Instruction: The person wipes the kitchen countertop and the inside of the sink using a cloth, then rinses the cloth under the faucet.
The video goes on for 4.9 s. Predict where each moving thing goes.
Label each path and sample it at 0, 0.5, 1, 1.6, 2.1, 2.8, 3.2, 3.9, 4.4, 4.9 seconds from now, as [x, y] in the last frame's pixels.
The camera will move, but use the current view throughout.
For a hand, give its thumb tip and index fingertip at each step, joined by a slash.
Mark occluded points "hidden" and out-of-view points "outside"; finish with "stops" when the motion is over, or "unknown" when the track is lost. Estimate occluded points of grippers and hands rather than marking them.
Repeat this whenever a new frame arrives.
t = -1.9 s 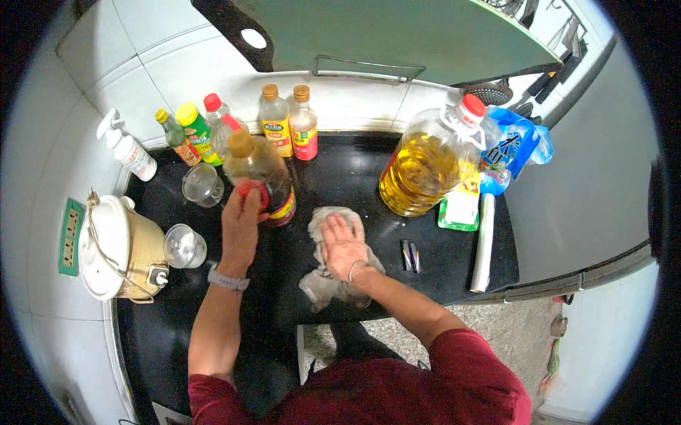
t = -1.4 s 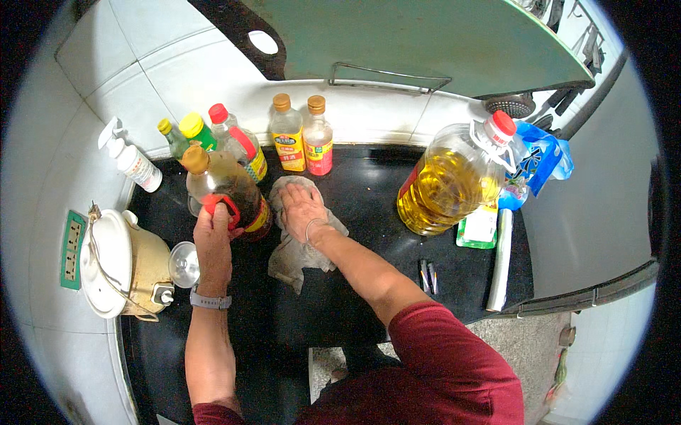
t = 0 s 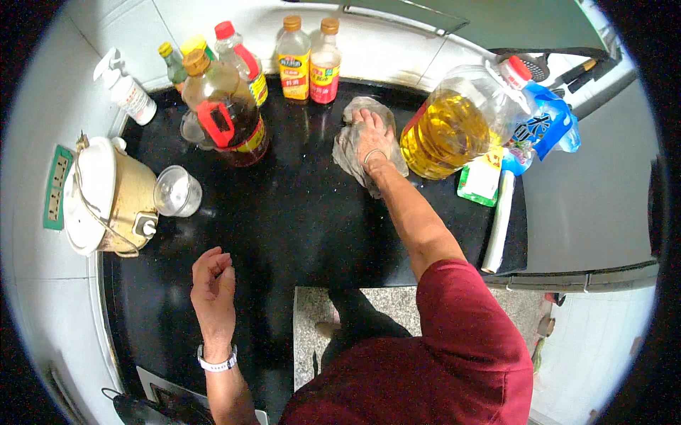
grey cleaning cloth: [364, 149] [322, 245] [325, 246] [325, 246] [325, 246] [403, 158] [385, 121] [395, 140] [406, 190] [429, 172]
large cooking oil jug with red cap: [460, 122] [460, 122] [460, 122] [376, 105] [303, 96] stops
left hand: [229, 270]/[225, 256] [253, 295]/[254, 286] [257, 308]/[258, 301] [246, 312]/[248, 305] [244, 317]/[246, 308] [249, 324]/[248, 312] [249, 322]/[248, 316] [255, 315]/[258, 314] [257, 329]/[258, 321] [263, 343]/[264, 337]
right hand: [351, 135]/[354, 118] [337, 227]/[325, 206] [446, 152]/[444, 133] [381, 166]/[392, 119] [322, 154]/[351, 111] [378, 148]/[378, 133] [366, 113]/[363, 103] [369, 133]/[378, 119] [382, 183]/[394, 162] [412, 161]/[427, 145]

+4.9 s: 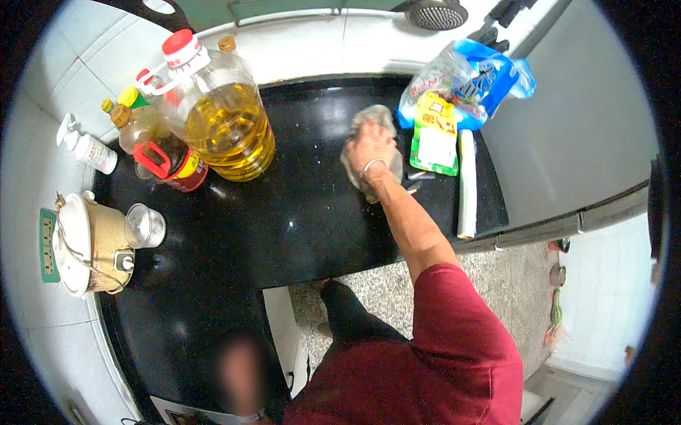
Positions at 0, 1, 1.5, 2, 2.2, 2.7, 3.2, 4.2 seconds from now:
grey cleaning cloth: [372, 152] [276, 263] [418, 232] [397, 182] [354, 230] [355, 224] [209, 347] [215, 390]
left hand: [247, 351]/[248, 345] [251, 359]/[252, 351] [239, 372]/[245, 361] [257, 379]/[259, 375] [264, 379]/[266, 376] [270, 404]/[268, 399] [300, 424]/[297, 421] outside/[334, 424]
right hand: [355, 145]/[366, 126] [271, 286]/[254, 275] [406, 242]/[398, 228] [371, 182]/[372, 163] [332, 238]/[323, 222] [352, 201]/[350, 176] [233, 355]/[214, 350] [224, 392]/[208, 389]

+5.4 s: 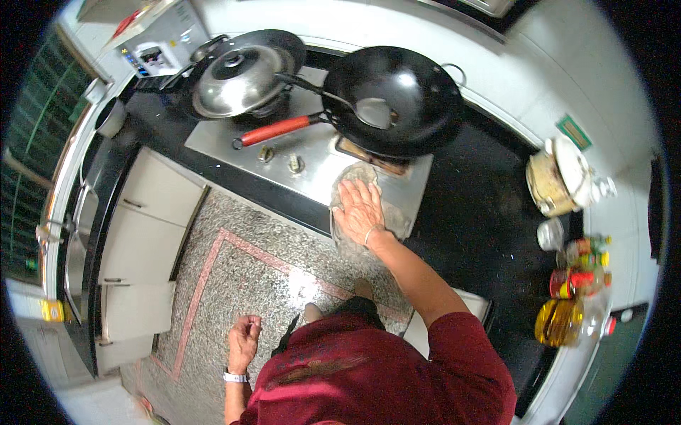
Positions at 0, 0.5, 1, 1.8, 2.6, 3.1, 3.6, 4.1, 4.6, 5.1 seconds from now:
grey cleaning cloth: [364, 207] [313, 161] [343, 184] [421, 252] [239, 177] [184, 148] [231, 164] [200, 138] [243, 87] [183, 120]
left hand: [258, 322]/[258, 322] [275, 375]/[275, 376] [273, 346]/[273, 345] [264, 339]/[264, 337] [204, 323]/[205, 323] [162, 292]/[166, 294] [147, 242]/[149, 242] [140, 237]/[141, 238] [128, 252]/[132, 255] [134, 261]/[135, 262]
right hand: [338, 207]/[345, 185] [287, 134]/[288, 126] [326, 189]/[320, 177] [410, 246]/[422, 235] [215, 184]/[221, 169] [175, 162]/[176, 156] [223, 160]/[232, 145] [191, 135]/[200, 120] [237, 74]/[249, 69] [175, 114]/[184, 101]

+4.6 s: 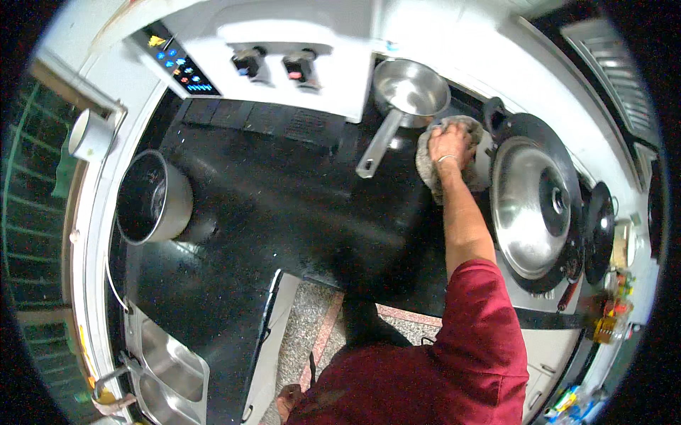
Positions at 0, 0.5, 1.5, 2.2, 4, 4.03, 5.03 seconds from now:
grey cleaning cloth: [451, 155] [359, 203] [258, 291] [222, 339] [213, 327] [216, 328] [234, 354]
left hand: [294, 396]/[300, 394] [301, 397]/[299, 396] [307, 422]/[307, 420] [310, 422]/[310, 420] outside outside outside
right hand: [439, 129]/[453, 124] [334, 186]/[351, 163] [265, 276]/[249, 264] [211, 311]/[201, 297] [211, 337]/[211, 327] [211, 339]/[212, 328] [235, 358]/[228, 347]

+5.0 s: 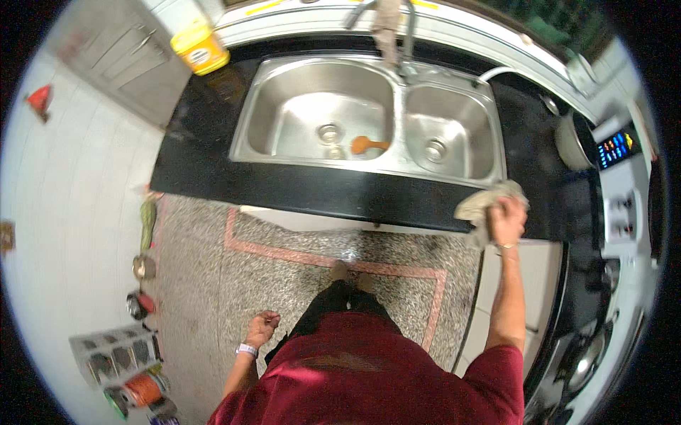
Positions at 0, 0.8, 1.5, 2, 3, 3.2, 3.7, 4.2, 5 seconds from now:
grey cleaning cloth: [491, 208] [275, 198] [180, 157] [247, 76] [267, 65] [264, 92] [260, 149] [307, 159] [393, 184]
left hand: [278, 321]/[276, 316] [220, 296]/[222, 299] [201, 312]/[204, 314] [190, 288]/[194, 291] [195, 293]/[196, 293] [190, 294]/[193, 293] [170, 268]/[171, 271] [176, 280]/[176, 279] [188, 279]/[189, 280]
right hand: [490, 210]/[495, 201] [263, 216]/[264, 194] [172, 164]/[169, 158] [236, 73]/[235, 68] [262, 66]/[276, 60] [258, 93]/[271, 87] [244, 147]/[252, 143] [277, 158]/[285, 155] [371, 178]/[380, 170]

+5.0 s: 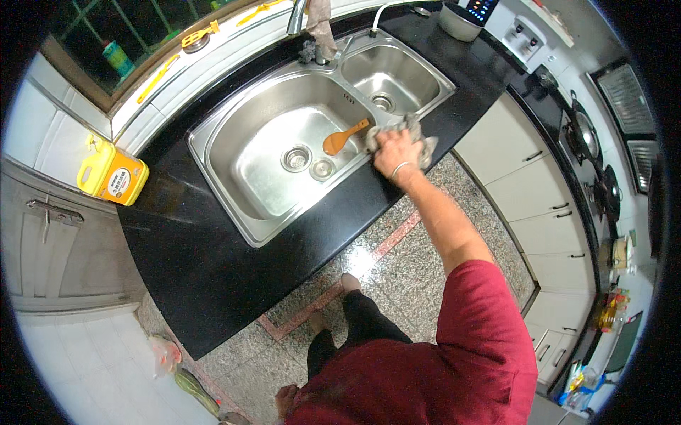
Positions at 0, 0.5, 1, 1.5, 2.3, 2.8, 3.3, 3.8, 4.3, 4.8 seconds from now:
grey cleaning cloth: [402, 141] [260, 289] [382, 222] [436, 384] [441, 377] [477, 340] [514, 213] [481, 134] [448, 104] [422, 103]
left hand: [296, 387]/[296, 387] [262, 372]/[263, 372] [263, 346]/[264, 347] [300, 315]/[298, 320] [343, 309]/[340, 311] [370, 271]/[368, 274] [472, 219]/[467, 217] [492, 159]/[466, 142] [436, 93]/[426, 89] [415, 97]/[404, 93]
right hand: [383, 151]/[382, 141] [257, 315]/[241, 305] [375, 240]/[371, 228] [437, 380]/[438, 379] [448, 371]/[446, 364] [482, 334]/[481, 327] [520, 219]/[518, 203] [504, 147]/[488, 131] [457, 97]/[445, 79] [394, 65]/[374, 53]

